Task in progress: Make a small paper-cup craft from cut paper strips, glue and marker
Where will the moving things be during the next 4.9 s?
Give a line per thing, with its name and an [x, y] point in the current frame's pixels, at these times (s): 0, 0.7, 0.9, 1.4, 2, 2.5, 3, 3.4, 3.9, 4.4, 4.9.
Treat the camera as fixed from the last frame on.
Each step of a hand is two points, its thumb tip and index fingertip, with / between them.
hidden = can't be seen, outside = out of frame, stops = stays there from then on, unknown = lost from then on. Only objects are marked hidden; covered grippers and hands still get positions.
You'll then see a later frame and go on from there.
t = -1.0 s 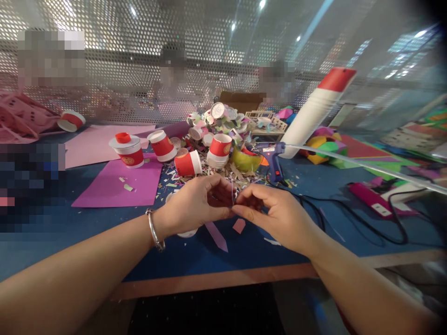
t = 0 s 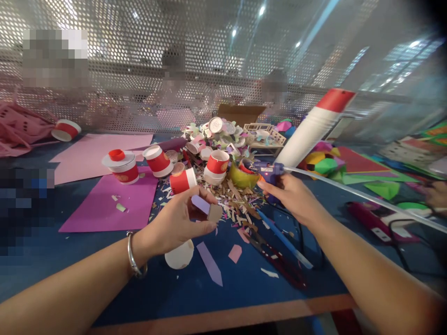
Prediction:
purple paper strip with drawn face and cardboard tab: [203, 205] [198, 195] [198, 194] [199, 196] [199, 196] [199, 196] [199, 197] [202, 198] [202, 201] [202, 200] [197, 191]
blue hot glue gun: [274, 177] [264, 194] [260, 206] [258, 209] [258, 209] [258, 209] [257, 209] [255, 210] [255, 211] [257, 208] [269, 194]
left hand: [218, 227]/[213, 206] [214, 211]/[208, 197] [213, 212]/[209, 198] [213, 212]/[210, 201] [213, 212]/[210, 201] [212, 213]/[208, 200] [213, 213]/[209, 202] [214, 217]/[211, 204] [213, 222]/[212, 205] [212, 220]/[211, 204] [210, 208]/[207, 195]
right hand: [258, 181]/[262, 180] [254, 205]/[250, 207] [252, 216]/[246, 216] [252, 216]/[262, 225] [253, 215]/[261, 225] [256, 216]/[263, 224] [255, 214]/[264, 223] [254, 213]/[261, 223] [255, 215]/[263, 224] [254, 213]/[263, 222] [254, 203]/[253, 203]

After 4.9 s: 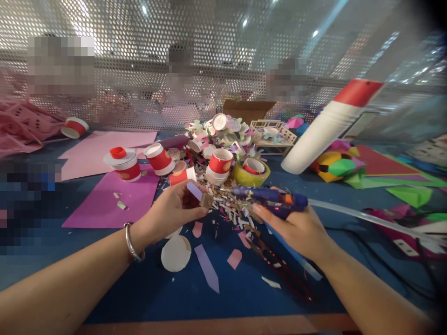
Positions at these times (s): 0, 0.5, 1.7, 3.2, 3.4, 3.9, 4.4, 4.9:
purple paper strip with drawn face and cardboard tab: [196, 192] [195, 192] [192, 191] [194, 197] [198, 198] [203, 206] [206, 208] [206, 213]
plain pointed purple paper strip: [207, 268] [207, 268] [209, 277] [222, 216] [224, 224] [224, 232] [228, 238] [229, 240]
blue hot glue gun: [272, 198] [287, 171] [272, 172] stops
left hand: [209, 210]/[206, 196] [209, 213]/[207, 195] [208, 215]/[206, 191] [214, 220]/[209, 198] [215, 226]/[212, 202] [214, 228]/[216, 212] [211, 227]/[217, 215] [208, 229]/[217, 217]
right hand: [257, 206]/[256, 205] [271, 173]/[280, 185] [205, 261]/[202, 253] [217, 211]/[223, 214] [214, 214]/[224, 216] [211, 220]/[223, 218] [209, 221]/[222, 218] [208, 224]/[222, 220]

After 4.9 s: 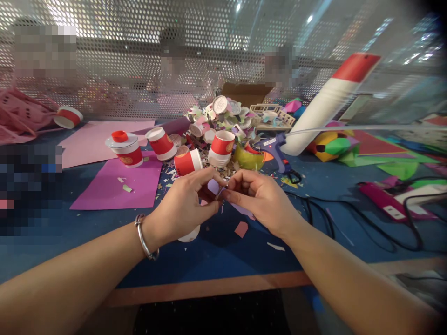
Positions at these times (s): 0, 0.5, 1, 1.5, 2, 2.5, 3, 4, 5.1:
purple paper strip with drawn face and cardboard tab: [214, 187] [212, 184] [211, 180] [210, 180] [207, 180] [204, 177] [204, 181] [203, 177] [205, 181]
plain pointed purple paper strip: [240, 207] [241, 207] [240, 204] [241, 207] [237, 208] [233, 200] stops
left hand: [217, 202]/[225, 190] [221, 203]/[223, 187] [225, 202]/[225, 184] [229, 200]/[225, 185] [230, 193]/[220, 189] [226, 188]/[219, 188] [233, 199]/[222, 197] [223, 180]/[212, 184] [228, 193]/[212, 180]

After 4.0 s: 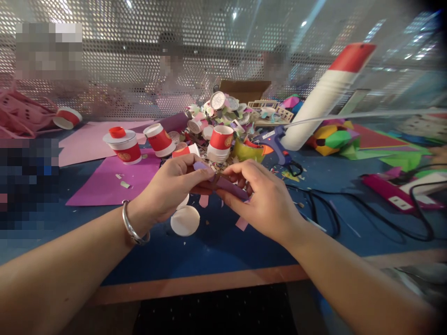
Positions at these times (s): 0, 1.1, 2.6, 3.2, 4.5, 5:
purple paper strip with drawn face and cardboard tab: [202, 168] [203, 173] [200, 171] [202, 176] [203, 178] [206, 179]
plain pointed purple paper strip: [233, 190] [233, 190] [231, 188] [233, 185] [238, 182] [237, 182]
left hand: [221, 170]/[211, 174] [228, 182]/[210, 171] [223, 179]/[208, 168] [219, 174]/[211, 176] [221, 186]/[218, 185] [222, 180]/[216, 186]
right hand: [221, 190]/[224, 177] [223, 191]/[224, 178] [223, 186]/[221, 180] [230, 184]/[224, 185] [224, 188]/[224, 178] [224, 188]/[224, 176]

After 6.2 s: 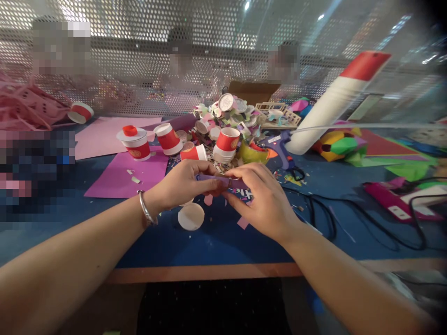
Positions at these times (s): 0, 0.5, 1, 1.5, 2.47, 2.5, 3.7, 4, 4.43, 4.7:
purple paper strip with drawn face and cardboard tab: [209, 179] [213, 171] [211, 171] [202, 170] [195, 166] [195, 166] [182, 158] stops
plain pointed purple paper strip: [237, 185] [242, 178] [238, 178] [229, 180] [220, 180] [220, 180] [206, 168] stops
white round paper cup base: [191, 216] [191, 216] [191, 216] [191, 216] [191, 216] [191, 216] [190, 217] [190, 217] [210, 195] [213, 194]
white round paper cup base: [186, 201] [186, 201] [184, 193] [204, 181] [206, 174] [206, 174] [192, 165] stops
left hand: [229, 184]/[224, 188] [193, 161]/[183, 171] [177, 186]/[171, 190] [202, 176]/[194, 167] [205, 173]/[207, 175] [206, 173]/[208, 176] [194, 164]/[195, 165] [192, 164]/[192, 165] [186, 160]/[186, 163] [188, 161]/[189, 165]
right hand: [228, 190]/[225, 177] [230, 185]/[232, 170] [227, 182]/[226, 168] [219, 182]/[219, 169] [223, 179]/[222, 169] [223, 179]/[222, 169] [200, 229]/[198, 226] [198, 227]/[197, 230] [220, 187]/[225, 195] [216, 191]/[217, 186]

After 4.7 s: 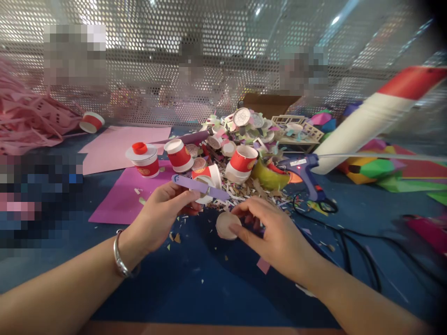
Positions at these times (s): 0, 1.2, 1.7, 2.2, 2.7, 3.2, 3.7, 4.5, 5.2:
purple paper strip with drawn face and cardboard tab: [191, 183] [194, 186] [188, 184] [203, 199] [204, 206] [207, 210] [206, 213] [205, 214] [209, 212]
white round paper cup base: [228, 225] [226, 223] [238, 215] [230, 217] [229, 221] [229, 223] [227, 227] stops
left hand: [202, 189]/[202, 192] [207, 194]/[206, 195] [201, 188]/[202, 192] [220, 212]/[219, 214] [226, 224]/[224, 222] [227, 236]/[222, 222] [221, 240]/[224, 227] [220, 238]/[217, 224] [222, 238]/[221, 226]
right hand: [232, 224]/[233, 216] [223, 233]/[230, 228] [236, 220]/[244, 218] [228, 225]/[234, 217] [228, 232]/[234, 224] [231, 235]/[235, 225] [230, 237]/[230, 227] [230, 242]/[227, 230] [230, 240]/[227, 233]

